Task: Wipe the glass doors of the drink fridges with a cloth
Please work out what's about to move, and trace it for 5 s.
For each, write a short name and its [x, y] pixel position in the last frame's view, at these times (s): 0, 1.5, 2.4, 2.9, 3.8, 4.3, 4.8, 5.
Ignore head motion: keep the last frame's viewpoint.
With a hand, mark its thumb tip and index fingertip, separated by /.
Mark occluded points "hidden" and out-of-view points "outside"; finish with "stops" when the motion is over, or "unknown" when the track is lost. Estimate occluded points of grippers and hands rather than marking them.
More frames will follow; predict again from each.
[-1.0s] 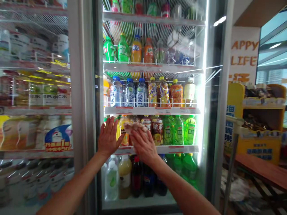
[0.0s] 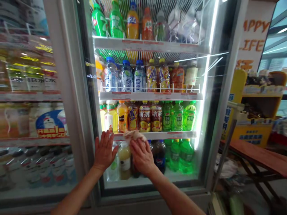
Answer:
pale pink cleaning cloth: [135, 137] [127, 117] [213, 89] [181, 70] [200, 62] [202, 62] [206, 67] [151, 72]
left hand: [118, 144]/[114, 134] [99, 166]/[99, 151] [117, 126]/[111, 115] unknown
right hand: [137, 151]/[132, 142] [127, 140]/[120, 131] [195, 104]/[202, 90] [171, 94]/[174, 78] [183, 81]/[192, 64] [184, 80]/[194, 62] [188, 83]/[198, 66] [146, 95]/[144, 79]

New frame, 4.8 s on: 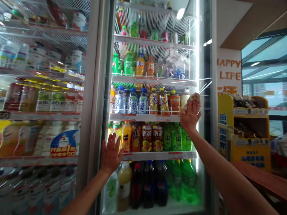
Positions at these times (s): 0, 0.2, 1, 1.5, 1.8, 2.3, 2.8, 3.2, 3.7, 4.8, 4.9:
pale pink cleaning cloth: [194, 100] [154, 102] [186, 119] [181, 133] [163, 135] [180, 140] [192, 145] [201, 151] [155, 139] [107, 145] [130, 99]
left hand: [122, 148]/[120, 137] [122, 148]/[120, 138] [122, 147]/[121, 137] [123, 147]/[121, 138] [123, 148]/[121, 138] [123, 148]/[121, 138] [121, 163]/[119, 153] [120, 163]/[119, 154] [114, 167]/[118, 156] [95, 161]/[92, 148] [101, 149]/[100, 136]
right hand: [182, 110]/[188, 99] [150, 119]/[149, 107] [180, 132]/[181, 121] [177, 147]/[175, 137] [160, 151]/[159, 140] [171, 153]/[174, 143] [181, 157]/[187, 148] [189, 160]/[194, 151] [151, 155]/[149, 144] [118, 156]/[107, 150] [127, 120]/[122, 108]

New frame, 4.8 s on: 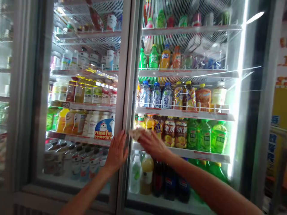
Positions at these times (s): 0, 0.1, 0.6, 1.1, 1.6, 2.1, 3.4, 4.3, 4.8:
pale pink cleaning cloth: [137, 133] [159, 92] [180, 89] [171, 100] [192, 82] [201, 76] [142, 76] [204, 107] [192, 117]
left hand: [128, 145]/[127, 134] [133, 136]/[133, 124] [143, 123]/[145, 112] [154, 105]/[150, 94] [153, 106]/[150, 94] [153, 107]/[151, 94] [155, 80]/[146, 74] [198, 118]/[209, 110] [184, 126]/[195, 120]
right hand: [146, 145]/[138, 138] [156, 112]/[151, 101] [180, 110]/[177, 99] [172, 115]/[168, 105] [185, 98]/[185, 86] [191, 92]/[192, 80] [220, 102]/[225, 92] [223, 105]/[226, 95] [222, 107]/[227, 96]

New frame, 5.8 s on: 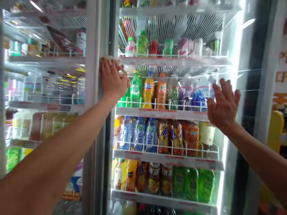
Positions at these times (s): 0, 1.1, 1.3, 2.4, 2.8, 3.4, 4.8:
pale pink cleaning cloth: [114, 64] outside [243, 11] [219, 6] [187, 9] [162, 40] [176, 29]
left hand: [124, 75]/[113, 64] [182, 3]/outside [228, 31]/[247, 6] [208, 26]/[224, 3] [176, 30]/[185, 4] [156, 54]/[171, 34] [167, 47]/[182, 26]
right hand: [209, 98]/[214, 84] [248, 27]/[258, 5] [246, 27]/[259, 3] [242, 32]/[261, 4] [203, 9]/outside [195, 10]/outside [198, 20]/outside

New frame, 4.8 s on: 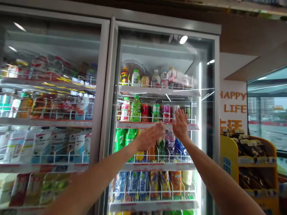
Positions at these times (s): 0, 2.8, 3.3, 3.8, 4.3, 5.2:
pale pink cleaning cloth: [160, 130] hidden hidden hidden outside [257, 115]
glass fridge door: [157, 170] hidden outside [241, 211] stops

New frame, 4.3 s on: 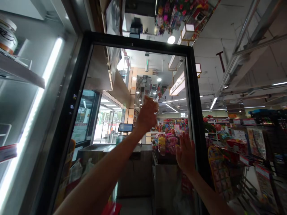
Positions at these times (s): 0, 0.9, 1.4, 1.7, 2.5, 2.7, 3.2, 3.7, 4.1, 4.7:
pale pink cleaning cloth: [151, 104] [118, 123] [80, 141] [150, 166] [103, 154] [145, 177] [149, 162] [156, 138] [139, 140] [171, 135]
left hand: [154, 115]/[157, 105] [125, 134]/[125, 123] [97, 140]/[88, 131] [144, 182]/[153, 172] [114, 167]/[112, 154] [141, 195]/[149, 184] [144, 179]/[153, 168] [157, 152]/[163, 141] [131, 157]/[130, 142] [131, 154]/[130, 141]
right hand: [178, 147]/[181, 135] [176, 145]/[179, 134] [178, 146]/[180, 136] [178, 147]/[179, 137] [176, 148]/[176, 137] [176, 149]/[176, 138] [176, 149]/[176, 138] [170, 151]/[171, 138] [135, 154]/[137, 140] [164, 150]/[165, 135]

